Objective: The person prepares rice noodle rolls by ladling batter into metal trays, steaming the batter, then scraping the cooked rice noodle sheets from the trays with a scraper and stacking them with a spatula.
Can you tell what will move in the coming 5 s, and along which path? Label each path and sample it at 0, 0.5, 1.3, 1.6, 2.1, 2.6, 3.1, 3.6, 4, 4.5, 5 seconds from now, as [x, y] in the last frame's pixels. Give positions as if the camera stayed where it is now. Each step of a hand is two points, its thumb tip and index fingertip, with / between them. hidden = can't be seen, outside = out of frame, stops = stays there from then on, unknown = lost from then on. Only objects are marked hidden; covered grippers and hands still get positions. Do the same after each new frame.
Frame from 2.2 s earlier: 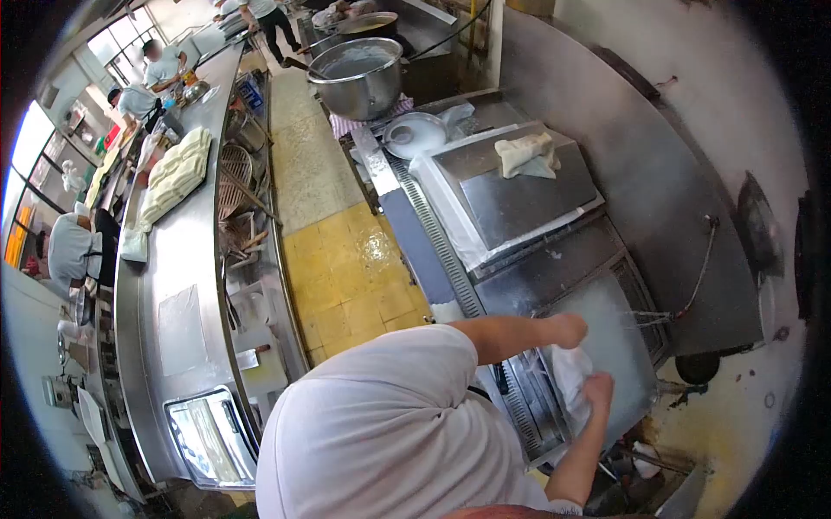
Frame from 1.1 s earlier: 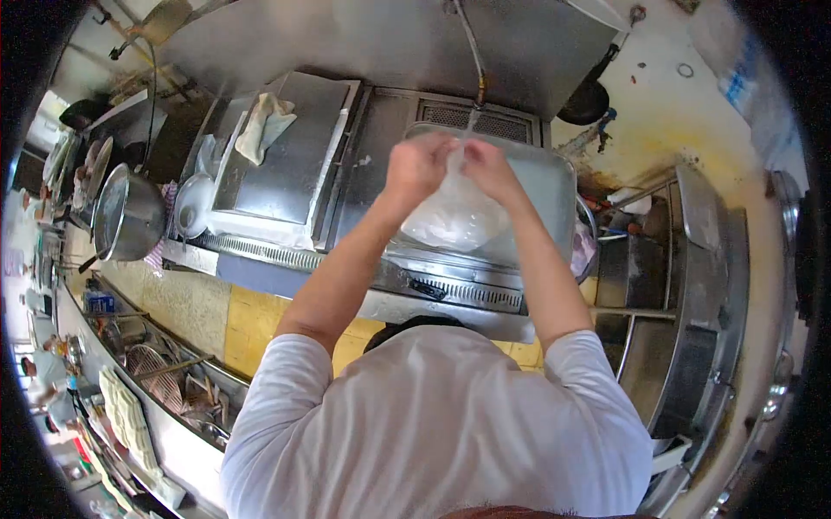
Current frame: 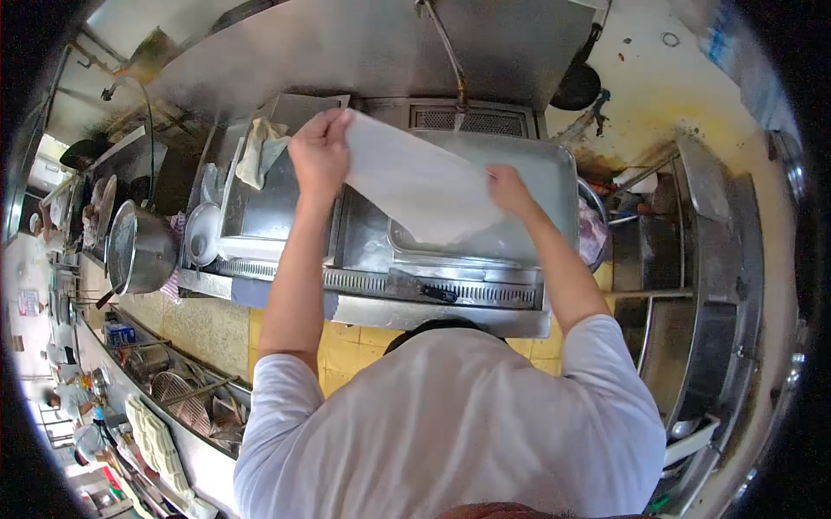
white steaming cloth: [418, 184] [467, 212] [483, 205] [480, 175] [475, 187] [475, 187] [475, 187] [475, 187] [475, 187] hidden hidden
swivel faucet spout: [449, 54] [449, 54] [449, 54] [449, 54] [449, 54] [476, 21] [495, 14] [495, 14] [495, 14] hidden hidden
left hand: [354, 130]/[359, 120] [474, 168]/[471, 180] [369, 157]/[371, 170] [429, 130]/[418, 112] [411, 247]/[404, 239] [365, 314]/[362, 307] [368, 344]/[364, 337] [363, 383]/[359, 378] [302, 434]/[299, 428] [275, 475]/[274, 472] [249, 480]/[250, 481]
right hand: [486, 178]/[482, 175] [490, 139]/[491, 143] [609, 164]/[605, 165] [548, 148]/[553, 121] [510, 151]/[510, 121] [522, 87]/[526, 45] [424, 246]/[424, 219] [432, 270]/[433, 250] [346, 330]/[337, 300] [256, 395]/[241, 378] [222, 425]/[213, 420]

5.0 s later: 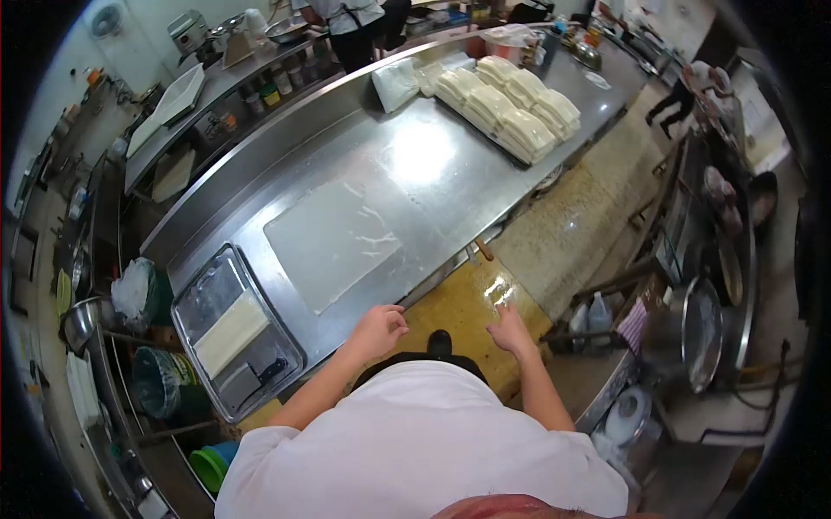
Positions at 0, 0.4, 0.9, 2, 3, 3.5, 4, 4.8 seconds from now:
left hand: [404, 331]/[402, 327] [364, 298]/[361, 293] [270, 233]/[269, 234] [272, 225]/[265, 225] [270, 218]/[267, 221] [271, 223]/[268, 226] [266, 230]/[263, 232] [308, 235]/[318, 230]
right hand: [489, 326]/[501, 305] [467, 280]/[472, 258] [434, 254]/[444, 235] [397, 232]/[395, 222] [284, 206]/[278, 206] [340, 181]/[338, 182] [343, 172]/[344, 174] [313, 233]/[308, 228]

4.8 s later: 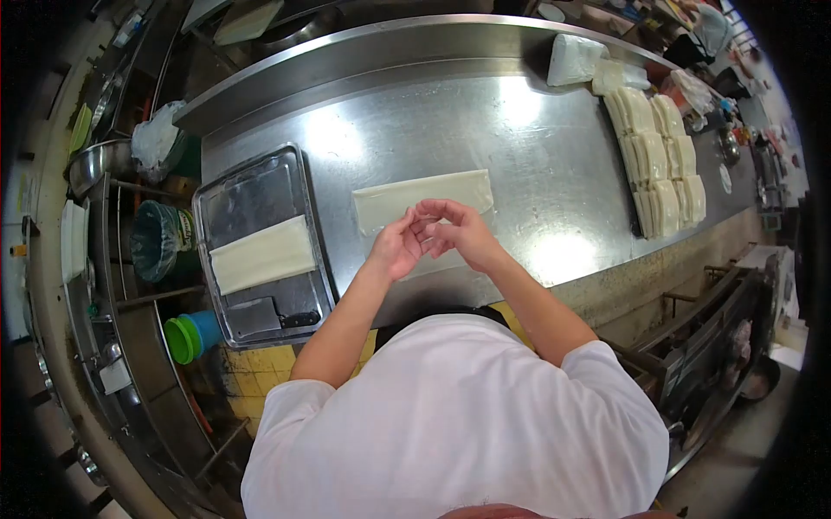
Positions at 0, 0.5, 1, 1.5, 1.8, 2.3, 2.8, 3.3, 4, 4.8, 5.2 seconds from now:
rice noodle sheet: [425, 208] [425, 208] [425, 208] [414, 219] [415, 219] [423, 224] [426, 228] [434, 259] [434, 267] [442, 266] [489, 299]
left hand: [416, 213]/[431, 210] [201, 208]/[213, 203] [319, 180]/[323, 178] [374, 196]/[365, 191] [373, 200]/[367, 195] [372, 198]/[367, 196] [367, 207]/[363, 205] [372, 287]/[372, 278] [352, 270]/[347, 260] [380, 260]/[371, 264] [471, 267]/[456, 266]
right hand: [431, 227]/[423, 207] [445, 206]/[455, 174] [388, 215]/[402, 182] [456, 197]/[474, 173] [427, 173]/[434, 154] [476, 187]/[465, 183] [496, 185]/[494, 184] [511, 256]/[506, 251] [378, 254]/[376, 244] [484, 301]/[484, 290] [524, 313]/[523, 306]

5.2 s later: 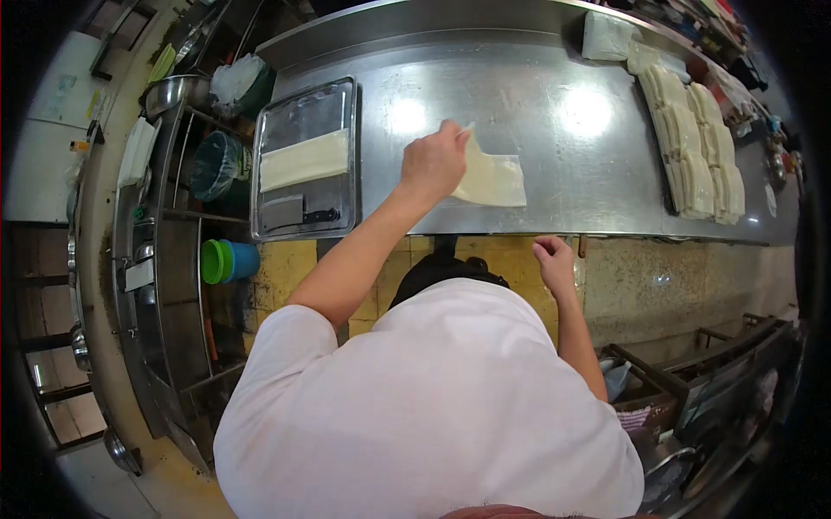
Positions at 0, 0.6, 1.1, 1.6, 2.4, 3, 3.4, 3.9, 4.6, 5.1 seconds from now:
rice noodle sheet: [483, 175] [504, 149] [314, 180] [296, 160] [305, 163] stops
black-handled cleaver: [292, 211] [292, 211] [292, 211] [292, 211] [292, 211] [292, 211] [287, 212] [273, 197] [280, 159] [282, 157]
left hand: [465, 136]/[454, 138] [491, 74]/[472, 73] [261, 162]/[262, 169] [253, 156]/[255, 159] [263, 160]/[262, 162] [257, 184]/[257, 178] [246, 218]/[246, 210] [236, 207]/[235, 198] [235, 185]/[237, 179] [239, 178]/[241, 170]
right hand: [536, 245]/[536, 240] [536, 182]/[522, 167] [365, 167]/[364, 165] [328, 140]/[330, 138] [332, 142]/[340, 140] [309, 200]/[312, 192] [316, 221]/[313, 213] [284, 214]/[301, 212] [282, 175]/[284, 192] [281, 175]/[284, 193]

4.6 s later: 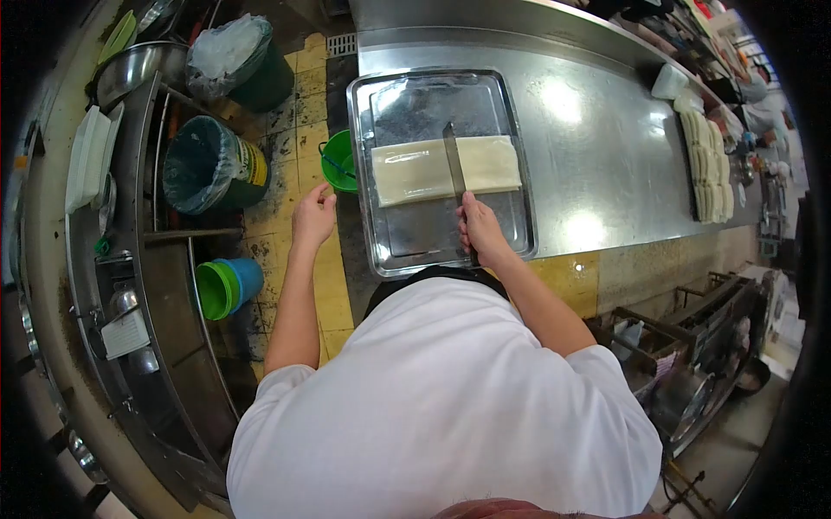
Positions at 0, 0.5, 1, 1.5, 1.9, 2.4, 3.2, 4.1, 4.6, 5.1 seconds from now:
folded rice noodle portion: hidden hidden hidden hidden hidden [482, 164] [483, 167] [494, 193] [519, 242] [533, 268]
black-handled cleaver: [456, 169] [454, 167] [453, 171] [454, 175] [460, 161] [441, 237] stops
left hand: [332, 197]/[326, 185] [339, 185]/[333, 172] [432, 131]/[425, 119] [460, 131]/[456, 127] [437, 107]/[427, 100] [353, 171]/[351, 163] [365, 188]/[358, 191] [380, 158]/[364, 148] [418, 158]/[400, 147] [427, 158]/[410, 158]
right hand: [468, 192]/[457, 214] [467, 193]/[454, 214] [465, 197]/[454, 218] [461, 199]/[455, 216] [464, 174]/[464, 194] [481, 253]/[475, 235] [473, 157]/[474, 147] [508, 192]/[494, 185] [537, 248]/[526, 231] [550, 274]/[542, 257]

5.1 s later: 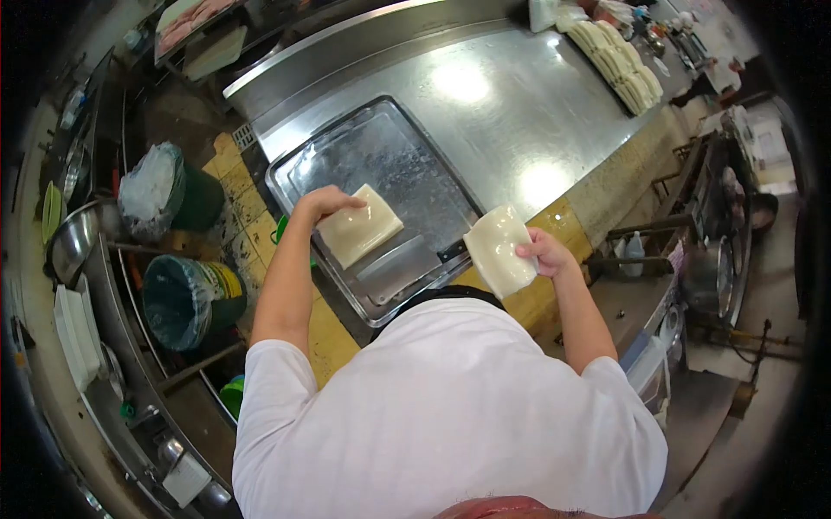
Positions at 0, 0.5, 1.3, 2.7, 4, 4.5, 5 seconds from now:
folded rice noodle portion: [501, 252] [517, 248] [613, 241] [683, 191] [679, 125] [673, 111] [672, 101]
folded rice noodle portion: [360, 226] [364, 227] [498, 196] [666, 139] [650, 48] [634, 31] [620, 34]
left hand: [361, 207]/[348, 213] [354, 224]/[355, 219] [488, 190]/[481, 188] [662, 136]/[656, 137] [645, 46]/[641, 46] [630, 28]/[625, 29] [614, 28]/[607, 25]
right hand: [518, 250]/[504, 238] [535, 250]/[520, 236] [626, 246]/[614, 235] [692, 194]/[685, 189] [687, 124]/[681, 121] [680, 109]/[674, 107] [678, 98]/[673, 97]

